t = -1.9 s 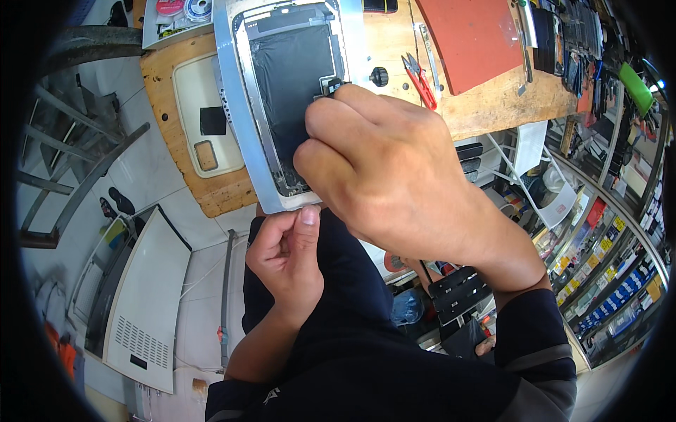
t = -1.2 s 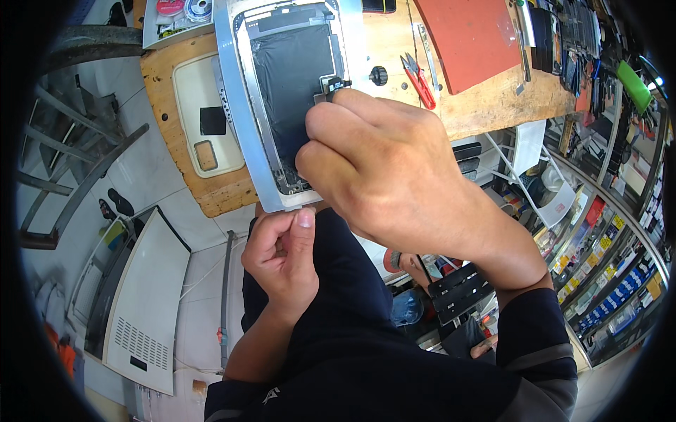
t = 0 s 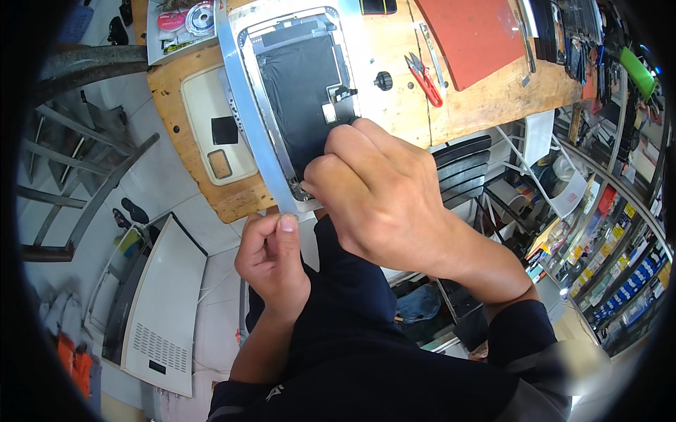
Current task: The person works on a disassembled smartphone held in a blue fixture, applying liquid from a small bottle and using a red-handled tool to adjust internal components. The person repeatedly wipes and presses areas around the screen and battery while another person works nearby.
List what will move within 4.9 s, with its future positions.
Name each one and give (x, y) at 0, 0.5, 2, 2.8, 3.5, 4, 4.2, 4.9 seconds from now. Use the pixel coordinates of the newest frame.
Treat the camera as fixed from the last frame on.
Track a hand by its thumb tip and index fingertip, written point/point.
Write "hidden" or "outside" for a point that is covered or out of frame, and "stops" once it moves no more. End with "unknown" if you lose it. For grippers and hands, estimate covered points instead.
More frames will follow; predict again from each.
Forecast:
small translucent squeeze bottle: hidden hidden hidden hidden outside outside (445, 113) (353, 269)
thin clear plastic strip: (296, 205) (304, 204) (285, 195) (279, 183) (266, 183) (253, 195) (257, 196) (269, 189)
left hand: (289, 220)/(289, 227) (301, 214)/(291, 213) (265, 203)/(266, 205) (255, 183)/(254, 181) (247, 183)/(248, 180) (225, 197)/(233, 196) (228, 196)/(234, 191) (240, 194)/(242, 190)
right hand: (332, 193)/(325, 180) (331, 198)/(330, 187) (317, 188)/(321, 190) (306, 174)/(315, 179) (398, 98)/(411, 93) outside (421, 142)/(436, 93) (336, 270)/(342, 246)

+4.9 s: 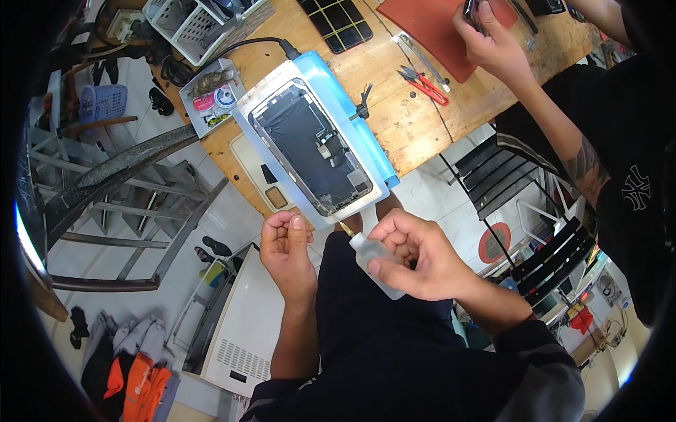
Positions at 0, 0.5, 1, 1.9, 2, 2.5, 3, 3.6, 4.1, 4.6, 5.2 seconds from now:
small translucent squeeze bottle: (378, 264) (372, 51) stops
thin clear plastic strip: (315, 210) (316, 205) (323, 204) (319, 197) (317, 193) (307, 178) (296, 162) (283, 144) (275, 132) (272, 127) (272, 127)
left hand: (292, 217)/(294, 215) (299, 211)/(294, 205) (315, 208)/(308, 204) (310, 198)/(311, 197) (308, 195)/(309, 194) (300, 184)/(301, 181) (287, 169)/(291, 167) (275, 151)/(278, 149) (268, 140)/(272, 137) (263, 135)/(267, 130) (255, 124)/(260, 122)
right hand: (368, 266)/(373, 247) (371, 69)/(380, 39) (336, 208)/(335, 181) (333, 191)/(334, 194) (331, 186)/(331, 189) (322, 174)/(320, 177) (310, 159)/(308, 160) (296, 142)/(294, 143) (290, 126)/(290, 131) (288, 123)/(290, 128) (289, 136)/(293, 140)

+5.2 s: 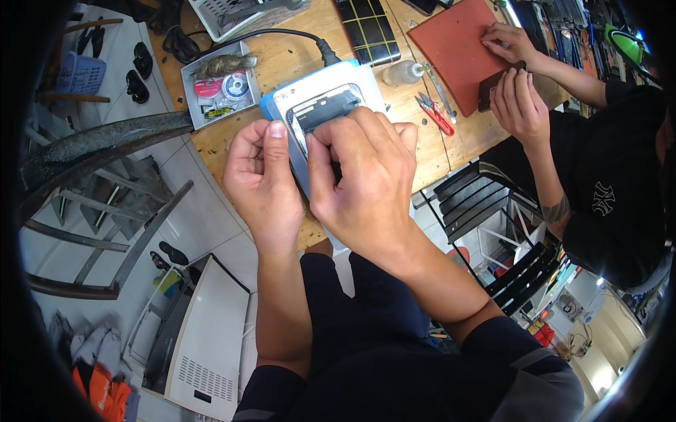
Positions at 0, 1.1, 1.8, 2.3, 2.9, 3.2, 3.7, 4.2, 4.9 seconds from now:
thin clear plastic strip: (296, 131) (291, 126) (284, 120) (315, 186) (334, 225) (329, 226) (338, 229) (331, 229) (360, 224)
left hand: (273, 123)/(276, 123) (266, 119)/(268, 119) (262, 109)/(264, 112) (299, 194)/(295, 190) (336, 256)/(332, 244) (311, 254)/(311, 237) (328, 246)/(331, 223) (329, 234)/(325, 227) (351, 208)/(345, 210)
right hand: (315, 145)/(325, 150) (317, 138)/(318, 141) (309, 136)/(314, 140) (344, 173)/(349, 174) (348, 254)/(340, 243) (339, 248)/(339, 248) (353, 241)/(354, 243) (349, 245)/(349, 244) (357, 242)/(360, 245)

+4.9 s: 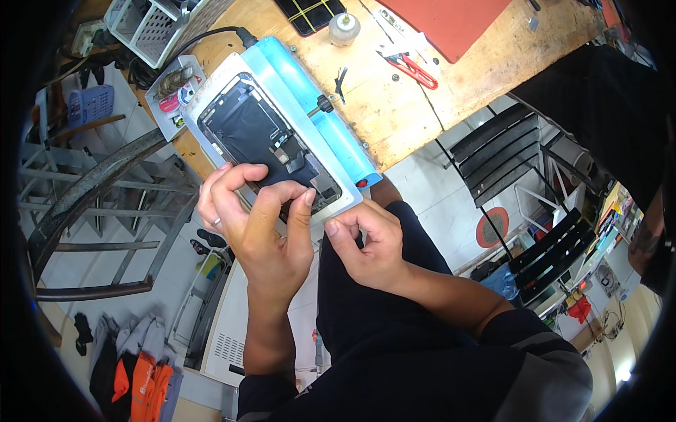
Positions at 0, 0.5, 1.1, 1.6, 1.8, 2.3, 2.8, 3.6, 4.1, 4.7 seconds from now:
small translucent squeeze bottle: (343, 28) (343, 28) (343, 28) (343, 28) (374, 40) (372, 294) (404, 223) (354, 6) stops
thin clear plastic strip: (320, 207) (321, 205) (321, 203) (293, 212) (293, 212) hidden hidden (323, 207) (324, 205) (329, 205)
left hand: (307, 192)/(298, 195) (311, 187)/(302, 189) (308, 191)/(299, 193) (287, 228)/(279, 222) (283, 221)/(277, 209) (301, 204)/(297, 184) (300, 204)/(295, 185) (309, 196)/(305, 192) (315, 191)/(311, 190) (318, 190)/(315, 191)
right hand: (326, 224)/(332, 227) (323, 225)/(328, 227) (329, 226)/(331, 227) (355, 59)/(376, 16) (352, 58)/(363, 21) (367, 281)/(339, 280) (389, 218)/(384, 176) (346, 229)/(348, 227) (326, 227)/(326, 231) (330, 226)/(332, 232)

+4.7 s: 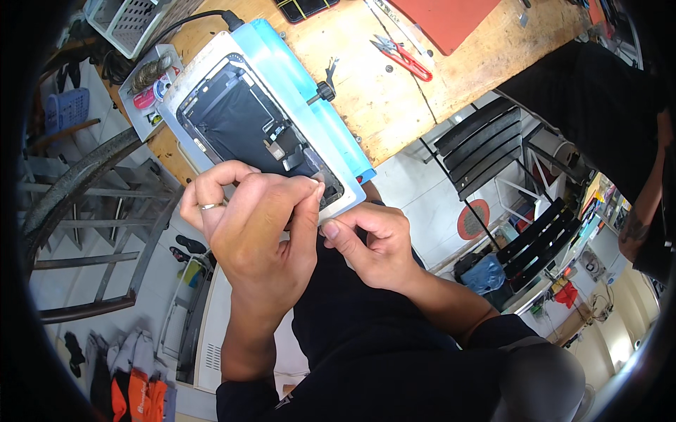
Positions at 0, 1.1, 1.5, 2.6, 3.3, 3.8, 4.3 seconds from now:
thin clear plastic strip: (323, 206) (320, 205) (322, 204) (329, 207) (342, 204) (337, 201) (339, 199)
left hand: (313, 189)/(311, 190) (309, 194)/(303, 194) (310, 190)/(306, 192) (317, 193)/(312, 195) (320, 192)/(319, 195) (312, 202)/(307, 206) (318, 201)/(311, 203)
right hand: (324, 228)/(326, 233) (326, 227)/(328, 238) (324, 225)/(328, 238) (335, 227)/(339, 237) (350, 219)/(360, 229) (351, 208)/(361, 216) (355, 200)/(366, 206)

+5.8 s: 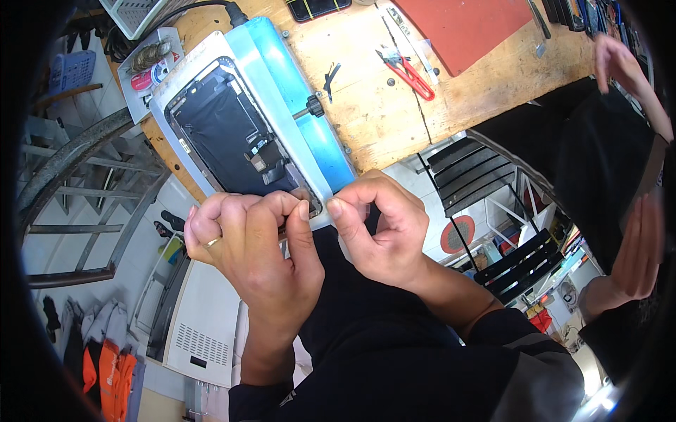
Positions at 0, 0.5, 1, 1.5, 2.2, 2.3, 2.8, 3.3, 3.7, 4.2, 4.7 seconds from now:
thin clear plastic strip: (318, 204) (312, 193) (306, 185) (305, 177) (292, 159) (293, 158) hidden hidden hidden hidden hidden
left hand: (298, 204)/(290, 211) (294, 200)/(286, 210) (291, 196)/(284, 210) (295, 194)/(285, 206) (283, 178)/(272, 181) (281, 183)/(273, 185) (294, 234)/(287, 223) (289, 225)/(281, 226) (285, 228)/(280, 233) (291, 227)/(285, 230) (293, 224)/(282, 238)
right hand: (330, 202)/(339, 203) (325, 188)/(332, 188) (319, 176)/(327, 175) (313, 167)/(321, 166) (299, 146)/(308, 145) (303, 145)/(311, 145) (397, 101)/(410, 91) (311, 190)/(330, 174) (307, 187)/(320, 180) (303, 180)/(320, 183) (303, 180)/(319, 182)

